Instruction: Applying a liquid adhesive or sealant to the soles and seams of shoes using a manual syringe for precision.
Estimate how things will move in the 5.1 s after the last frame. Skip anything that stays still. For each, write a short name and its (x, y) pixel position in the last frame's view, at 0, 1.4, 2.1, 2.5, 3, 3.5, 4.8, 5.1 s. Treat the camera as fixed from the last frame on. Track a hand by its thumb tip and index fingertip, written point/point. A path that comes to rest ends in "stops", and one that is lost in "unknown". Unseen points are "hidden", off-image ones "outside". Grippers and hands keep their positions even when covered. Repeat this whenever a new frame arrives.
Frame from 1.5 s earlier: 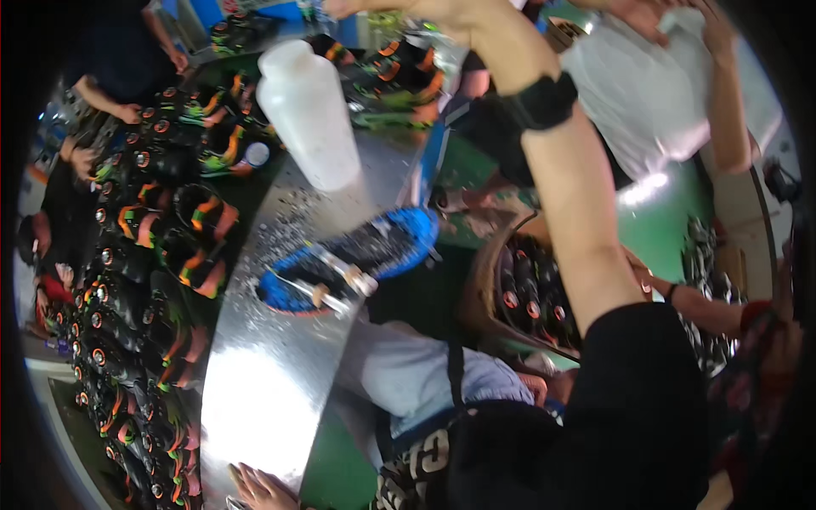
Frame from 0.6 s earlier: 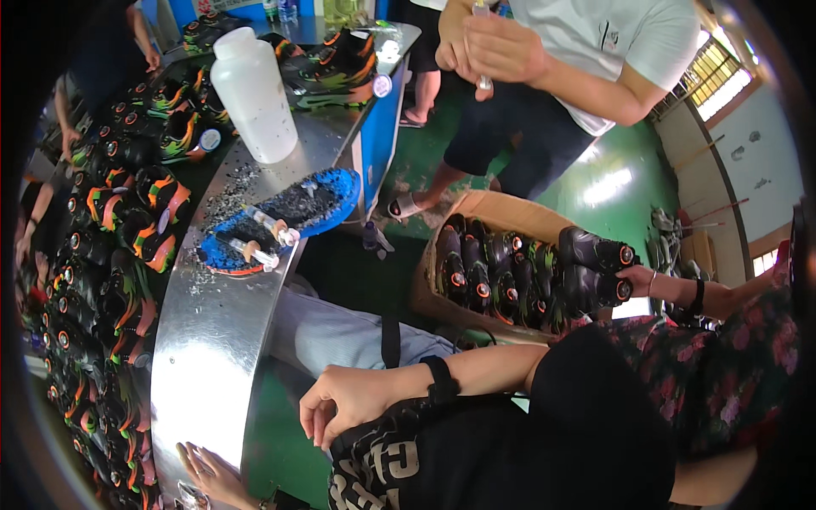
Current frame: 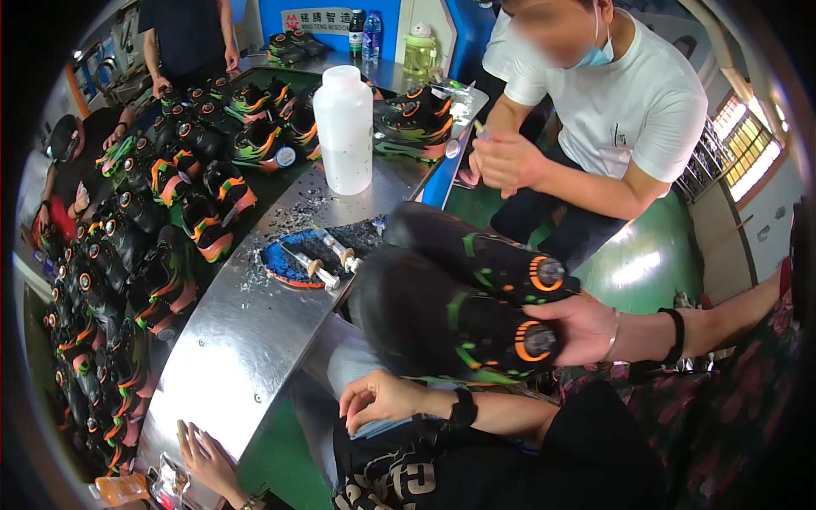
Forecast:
clear syringe with yellow needle: (338, 249) (338, 249) (338, 249) (338, 249) (338, 249) (338, 249) (337, 228) (357, 229)
blue insole with black residue: (325, 252) (325, 252) (347, 246) (335, 239) stops
right hand: (347, 430)/(342, 418) (356, 358)/(362, 348) (403, 285)/(407, 255) (390, 273)/(393, 234) (395, 258)/(393, 224) (396, 245)/(394, 213) (377, 247)/(350, 234) (377, 253)/(368, 241)

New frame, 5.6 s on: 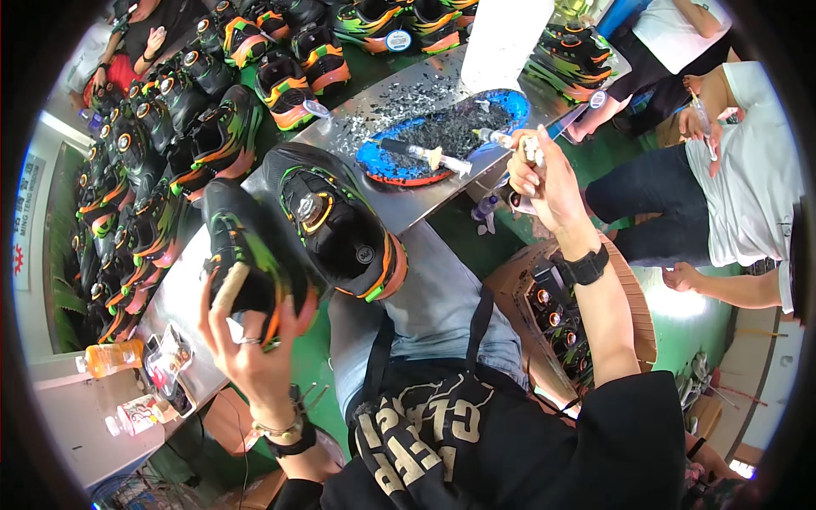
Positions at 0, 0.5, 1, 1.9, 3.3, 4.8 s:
clear syringe with yellow needle: (513, 145) (519, 151) (528, 153) (380, 208) (395, 244) (427, 272)
black, green and orange sneaker: (334, 221) (334, 221) (348, 279) (350, 294) (343, 298) (331, 314)
black, green and orange sneaker: (255, 261) (226, 296) stops
left hand: (283, 303)/(263, 313) (310, 319)/(275, 281) (406, 335)/(407, 334) (420, 421)/(426, 400) (411, 416)/(412, 399) (411, 378)/(404, 365)
right hand: (536, 130)/(508, 150) (554, 136)/(518, 155) (578, 142)/(536, 154) (534, 171)/(459, 229) (519, 220)/(473, 289) (477, 300)/(459, 315)

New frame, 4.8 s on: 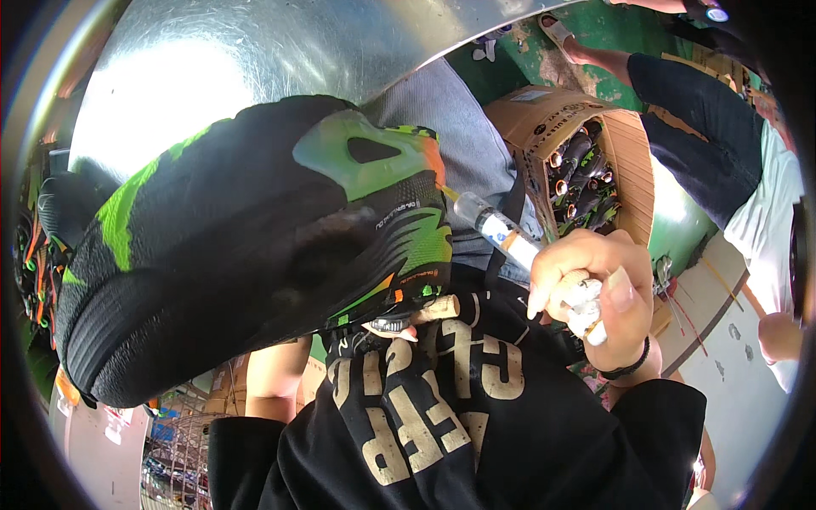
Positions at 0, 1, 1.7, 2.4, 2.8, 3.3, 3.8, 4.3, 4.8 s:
clear syringe with yellow needle: (510, 238) (600, 299) (539, 331) (588, 285) (679, 21) (646, 269) (587, 292) (599, 295) (593, 296)
black, green and orange sneaker: (274, 236) (272, 196) (201, 61) (162, 49) (256, 194) (277, 203) (286, 200) (278, 192) (281, 188)
left hand: (410, 310)/(402, 301) (408, 279)/(378, 279) unknown
right hand: (569, 275)/(531, 294) (737, 360)/(644, 364) outside/(521, 451) (593, 477)/(537, 410) (749, 91)/(682, 33) (740, 373)/(660, 387) (692, 409)/(602, 409) (711, 408)/(606, 406) (713, 412)/(602, 404)

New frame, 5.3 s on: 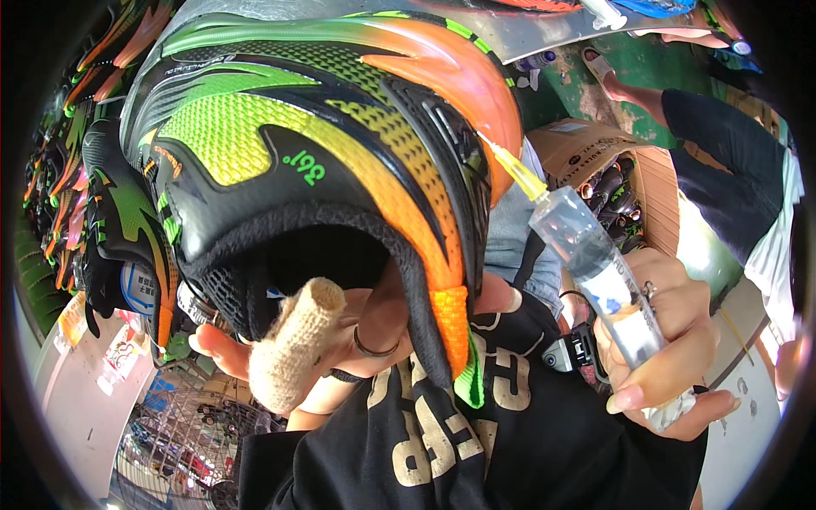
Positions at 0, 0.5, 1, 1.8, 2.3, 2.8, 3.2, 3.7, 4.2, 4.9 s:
clear syringe with yellow needle: (604, 283) (725, 259) (672, 7) (709, 86) (706, 74) (695, 73) (682, 60) (616, 229) (586, 210) (599, 237)
black, green and orange sneaker: (331, 166) (314, 151) (237, 46) (255, 13) stops
black, green and orange sneaker: (127, 232) (127, 232) (127, 232) (129, 239) (161, 167) (291, 231) (242, 258) (303, 172) (301, 192) (330, 179)
left hand: (432, 322)/(394, 291) (447, 271)/(397, 226) (322, 84)/(259, 47) (185, 319)/(154, 296) (275, 188)/(226, 132) (377, 282)/(389, 244) (281, 303)/(172, 289) (376, 244)/(330, 250) (407, 258)/(380, 252) (400, 248)/(335, 221)
right hand: (730, 409)/(619, 416) (752, 384)/(682, 375) (727, 48)/(672, 28) (764, 127)/(708, 87) (763, 127)/(705, 86) (763, 130)/(698, 85) (745, 124)/(680, 82) (765, 314)/(652, 323) (757, 277)/(634, 297) (751, 294)/(626, 330)

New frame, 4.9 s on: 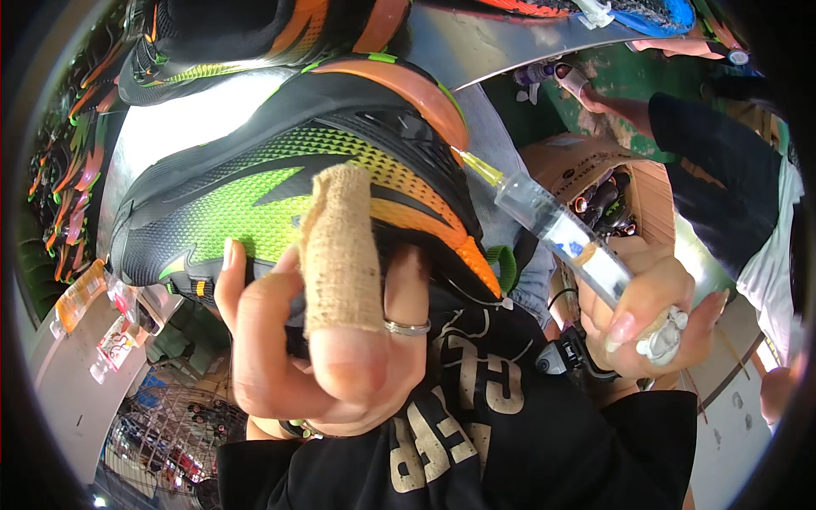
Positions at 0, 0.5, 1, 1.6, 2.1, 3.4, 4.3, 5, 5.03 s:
clear syringe with yellow needle: (571, 245) (563, 229) (563, 278) (512, 338) (462, 350) (508, 202) (386, 427) (417, 439) (418, 436)
black, green and orange sneaker: (306, 185) (356, 163) (303, 141) (318, 237) (332, 251) (320, 251) (330, 257) (317, 266) (315, 269)
left hand: (375, 251)/(308, 222) (375, 240)/(342, 156) (354, 235)/(242, 164) (294, 284)/(267, 206) (276, 235)/(288, 204) (237, 212)/(250, 195) (260, 226)/(265, 213) (207, 244)/(241, 232) (206, 246)/(245, 233)
right hand: (735, 302)/(597, 337) (729, 309)/(592, 331) (724, 396)/(579, 400) (646, 478)/(523, 452) (587, 475)/(489, 424) (783, 243)/(622, 320) (435, 509)/(427, 433) (462, 495)/(446, 456) (462, 495)/(448, 457)

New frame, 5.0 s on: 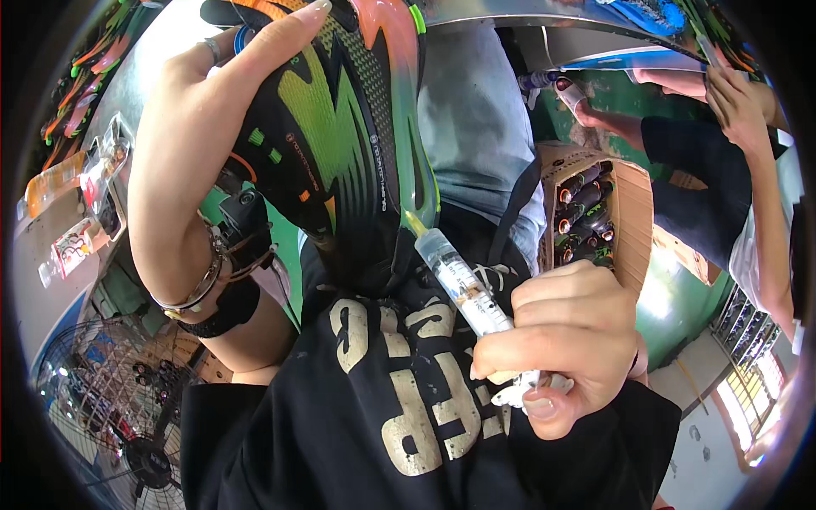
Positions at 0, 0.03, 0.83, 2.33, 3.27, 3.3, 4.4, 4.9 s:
clear syringe with yellow needle: (465, 291) (464, 293) (666, 159) outside outside stops
black, green and orange sneaker: (344, 134) (342, 135) (323, 126) outside outside outside (171, 23) (171, 23)
left hand: (286, 26)/(302, 53) (286, 23)/(308, 52) (264, 32)/(264, 56) (233, 69)/(240, 65) (237, 64)/(247, 31) (236, 65)/(247, 31) (315, 196)/(312, 187) (300, 160)/(286, 150)
right hand: (520, 391)/(484, 348) (518, 394)/(484, 352) (709, 286)/(660, 223) outside outside outside (374, 160)/(366, 107) (409, 92)/(405, 61)

